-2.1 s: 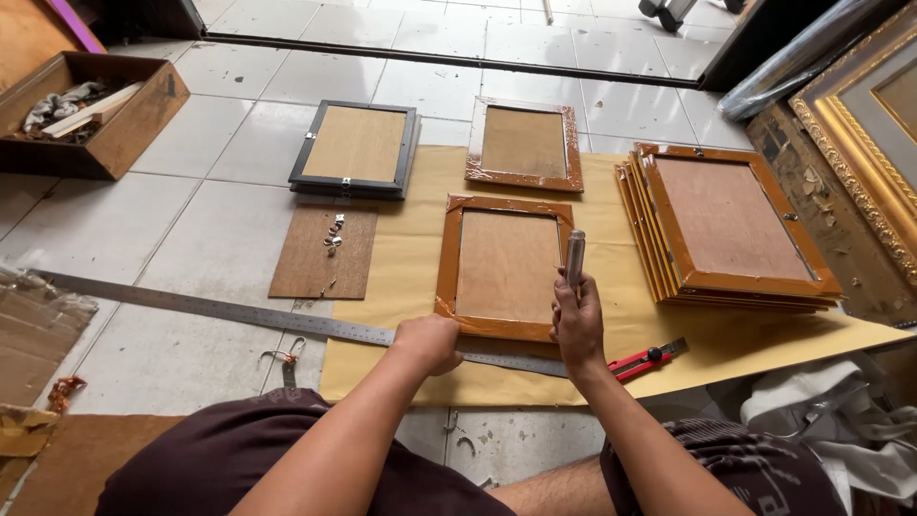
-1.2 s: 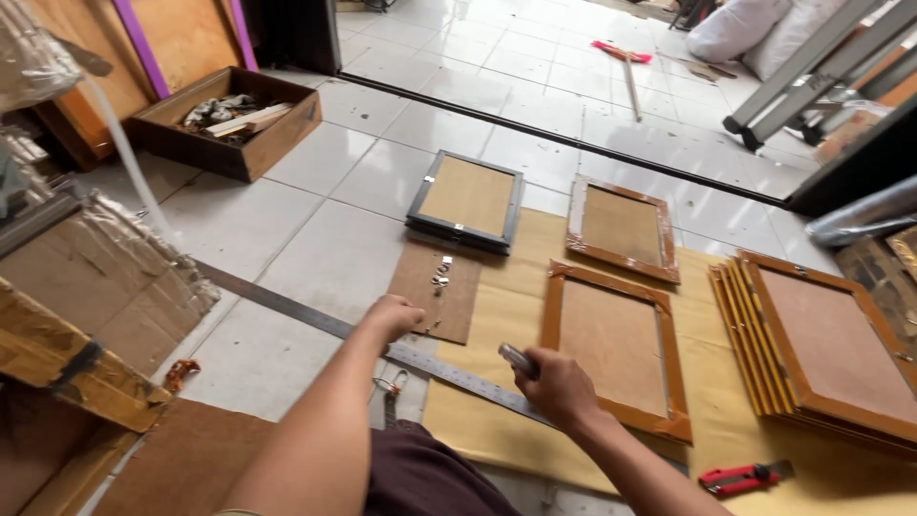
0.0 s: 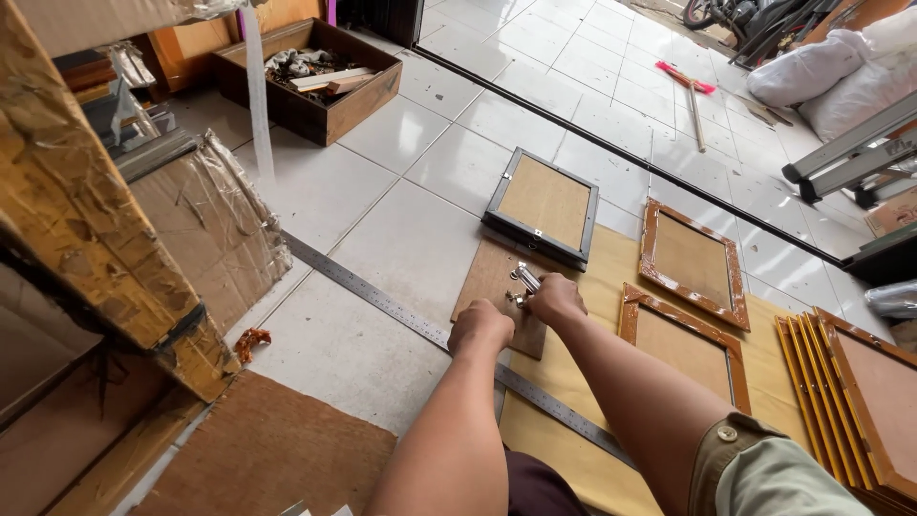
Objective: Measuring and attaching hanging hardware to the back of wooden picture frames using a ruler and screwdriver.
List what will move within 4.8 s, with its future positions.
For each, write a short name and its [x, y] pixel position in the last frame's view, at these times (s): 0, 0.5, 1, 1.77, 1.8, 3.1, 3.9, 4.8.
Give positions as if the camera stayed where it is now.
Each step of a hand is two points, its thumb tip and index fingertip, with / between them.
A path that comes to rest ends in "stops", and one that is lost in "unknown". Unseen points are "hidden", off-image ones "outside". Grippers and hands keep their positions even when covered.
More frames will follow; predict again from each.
clear-handled screwdriver: [529, 281] [535, 298] [550, 312] [515, 321] [514, 323] [512, 334] outside [802, 464]
small metal ring hanger: [513, 297] [524, 316] [519, 310] hidden hidden hidden hidden hidden
left hand: [491, 327]/[493, 328] [495, 332]/[505, 330] [513, 315]/[510, 312] [480, 309]/[486, 304] [478, 308]/[485, 304] [469, 343]/[483, 343] [745, 420]/[734, 421] [715, 438]/[704, 426]
right hand: [527, 300]/[533, 289] [528, 320]/[536, 309] [524, 314]/[531, 315] [509, 338]/[513, 327] [510, 338]/[514, 327] [511, 352]/[511, 344] [817, 490]/[795, 515] [778, 458]/[775, 472]

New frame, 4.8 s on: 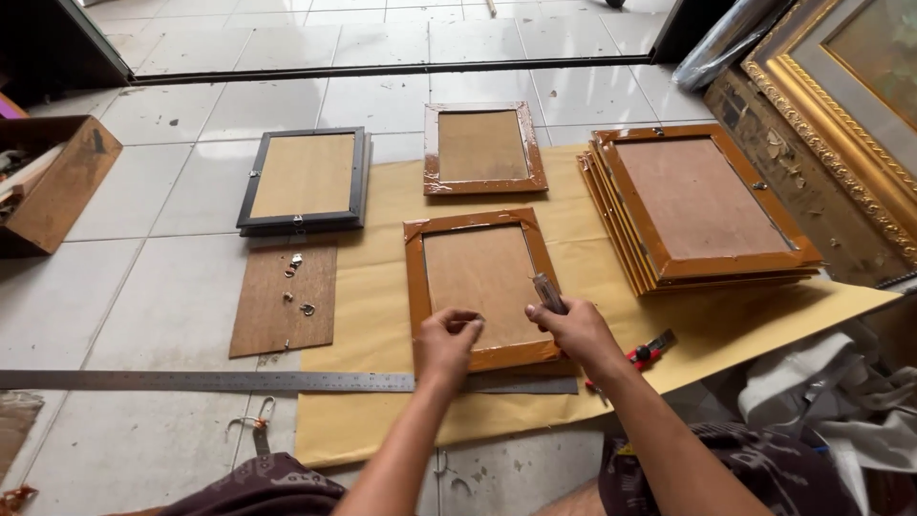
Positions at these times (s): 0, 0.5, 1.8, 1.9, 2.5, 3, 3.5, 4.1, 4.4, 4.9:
clear-handled screwdriver: [556, 308] [537, 335] [525, 301] [521, 306] [516, 310] [508, 316] [510, 312] [500, 335] [499, 333] [511, 333]
small metal ring hanger: hidden [500, 335] [497, 353] [496, 354] stops
left hand: [478, 328]/[476, 319] [493, 345]/[494, 337] [489, 357]/[492, 354] [488, 356]/[491, 353] [488, 356]/[492, 353] [488, 356]/[493, 353] [490, 357]/[495, 355] [494, 357]/[495, 357] [491, 362]/[488, 358] [489, 395]/[487, 360]
right hand: [532, 315]/[541, 327] [505, 331]/[505, 327] [508, 293]/[518, 276] [505, 298]/[514, 280] [497, 310]/[504, 289] [505, 325]/[505, 261] [503, 300]/[504, 273] [507, 329]/[500, 342] [496, 335]/[514, 320] [527, 316]/[510, 339]

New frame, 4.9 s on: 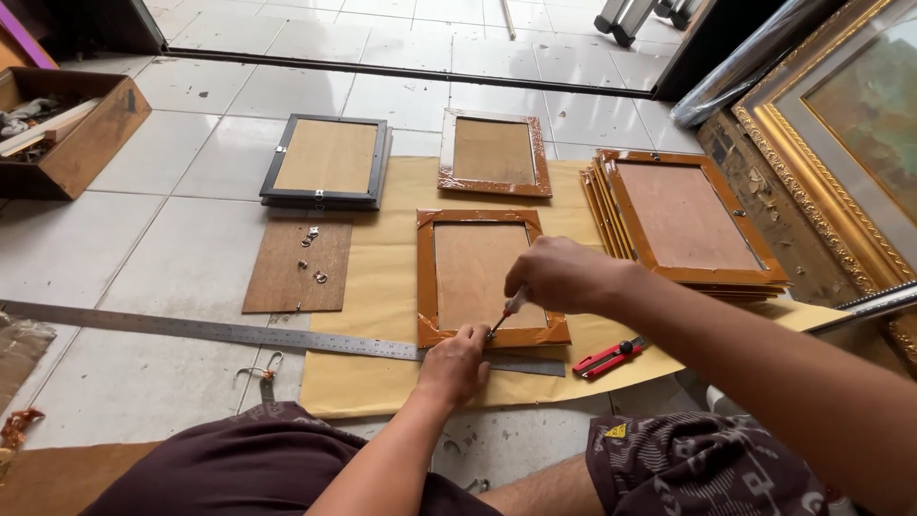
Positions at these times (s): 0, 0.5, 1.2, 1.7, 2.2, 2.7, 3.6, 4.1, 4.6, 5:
clear-handled screwdriver: [514, 301] [498, 321] [487, 310] [489, 301] [503, 305] [496, 305] [500, 303] [504, 301] stops
left hand: [482, 366]/[484, 335] [480, 373]/[483, 347] [483, 378]/[486, 334] [484, 382]/[489, 333] [496, 391]/[489, 331] stops
right hand: [530, 287]/[513, 306] [487, 304]/[509, 301] [473, 283]/[493, 313] [496, 296]/[487, 303] [501, 291]/[514, 287] [500, 286]/[504, 301] [498, 281]/[516, 299] [520, 291]/[489, 284] [505, 286]/[520, 301] [528, 288]/[497, 284]

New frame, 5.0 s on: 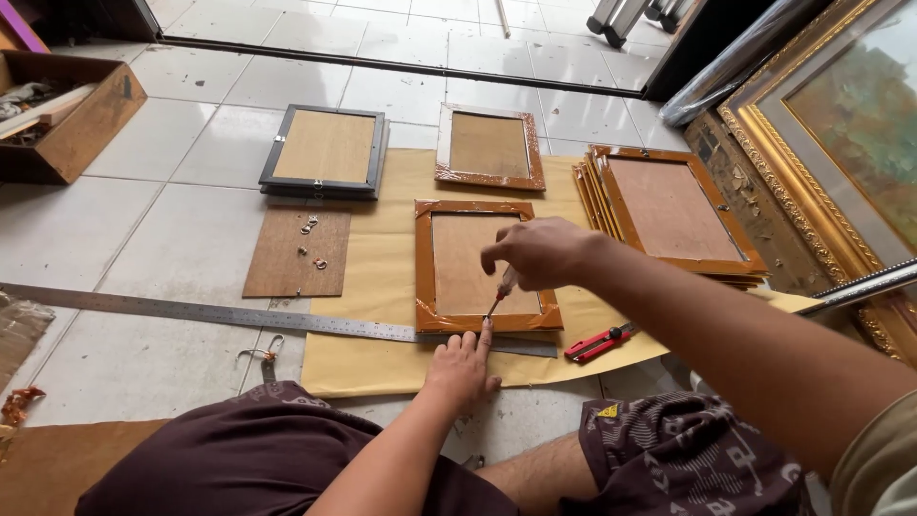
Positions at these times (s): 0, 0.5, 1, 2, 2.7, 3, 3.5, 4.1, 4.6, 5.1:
right hand: [526, 276]/[495, 272] [495, 271]/[515, 283] [511, 277]/[492, 294] [481, 275]/[489, 285] [513, 280]/[502, 294] [498, 268]/[516, 282] [512, 279]/[496, 299] [516, 279]/[506, 253] [504, 274]/[514, 287] [540, 282]/[514, 290]

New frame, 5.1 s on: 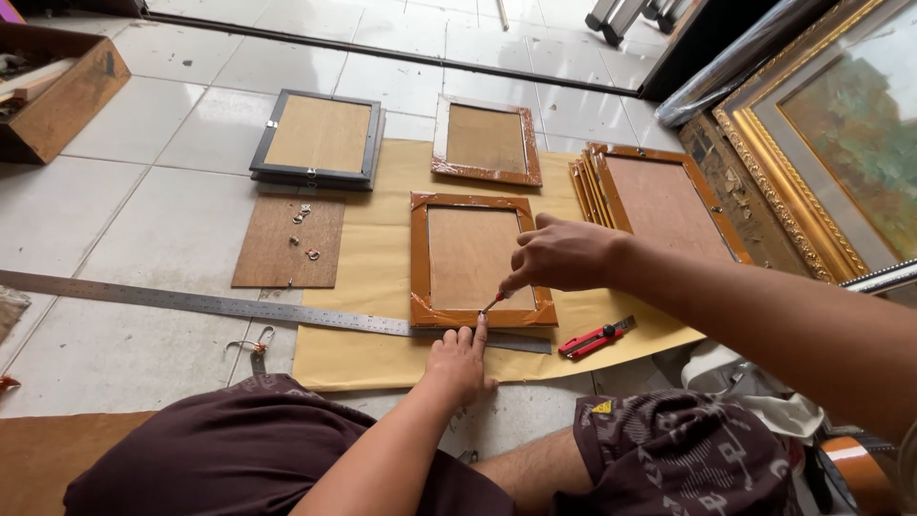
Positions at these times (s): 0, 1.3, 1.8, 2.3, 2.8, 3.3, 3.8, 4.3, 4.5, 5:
left hand: [495, 381]/[481, 318] [492, 380]/[482, 318] [490, 384]/[480, 318] [490, 382]/[479, 317] [495, 381]/[478, 319] [491, 369]/[474, 317] [489, 371]/[476, 320] [486, 368]/[480, 321] stops
right hand: [538, 279]/[512, 287] [494, 285]/[500, 284] [500, 283]/[493, 293] [515, 277]/[496, 253] [495, 285]/[500, 281] [521, 283]/[506, 296] [490, 268]/[493, 275] [493, 280]/[486, 286] [489, 278]/[499, 279] [504, 285]/[494, 294]

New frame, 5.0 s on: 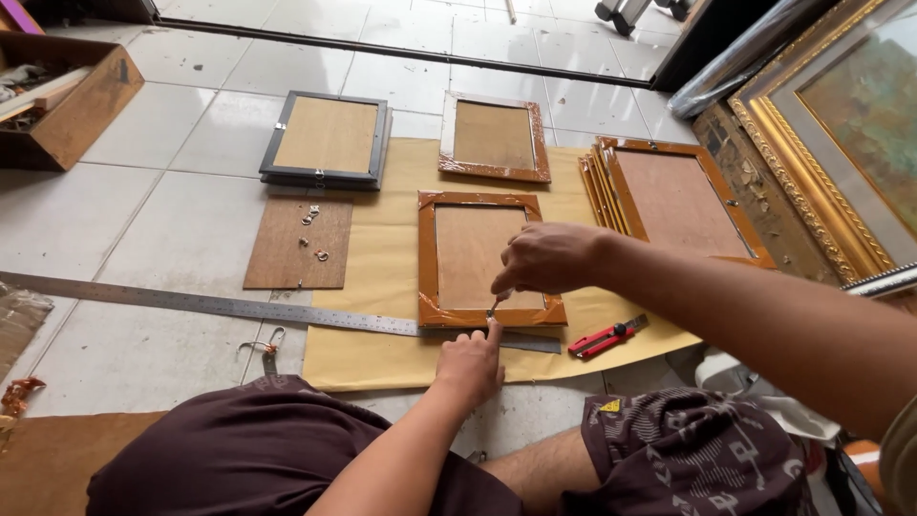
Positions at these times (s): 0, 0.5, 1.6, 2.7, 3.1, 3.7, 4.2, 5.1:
clear-handled screwdriver: [503, 292] [502, 293] [504, 300] [494, 290] [512, 285] [506, 293] [501, 294] [597, 254]
left hand: [497, 367]/[490, 324] [497, 370]/[492, 317] [501, 374]/[489, 322] [499, 374]/[490, 319] [494, 361]/[492, 320] [486, 355]/[492, 325] [490, 352]/[494, 327] [413, 234]/[414, 242]
right hand: [517, 287]/[507, 297] [501, 289]/[516, 277] [528, 296]/[519, 295] [487, 280]/[493, 284] [532, 278]/[510, 267] [506, 285]/[508, 291] [502, 300]/[495, 305] [577, 273]/[580, 258]

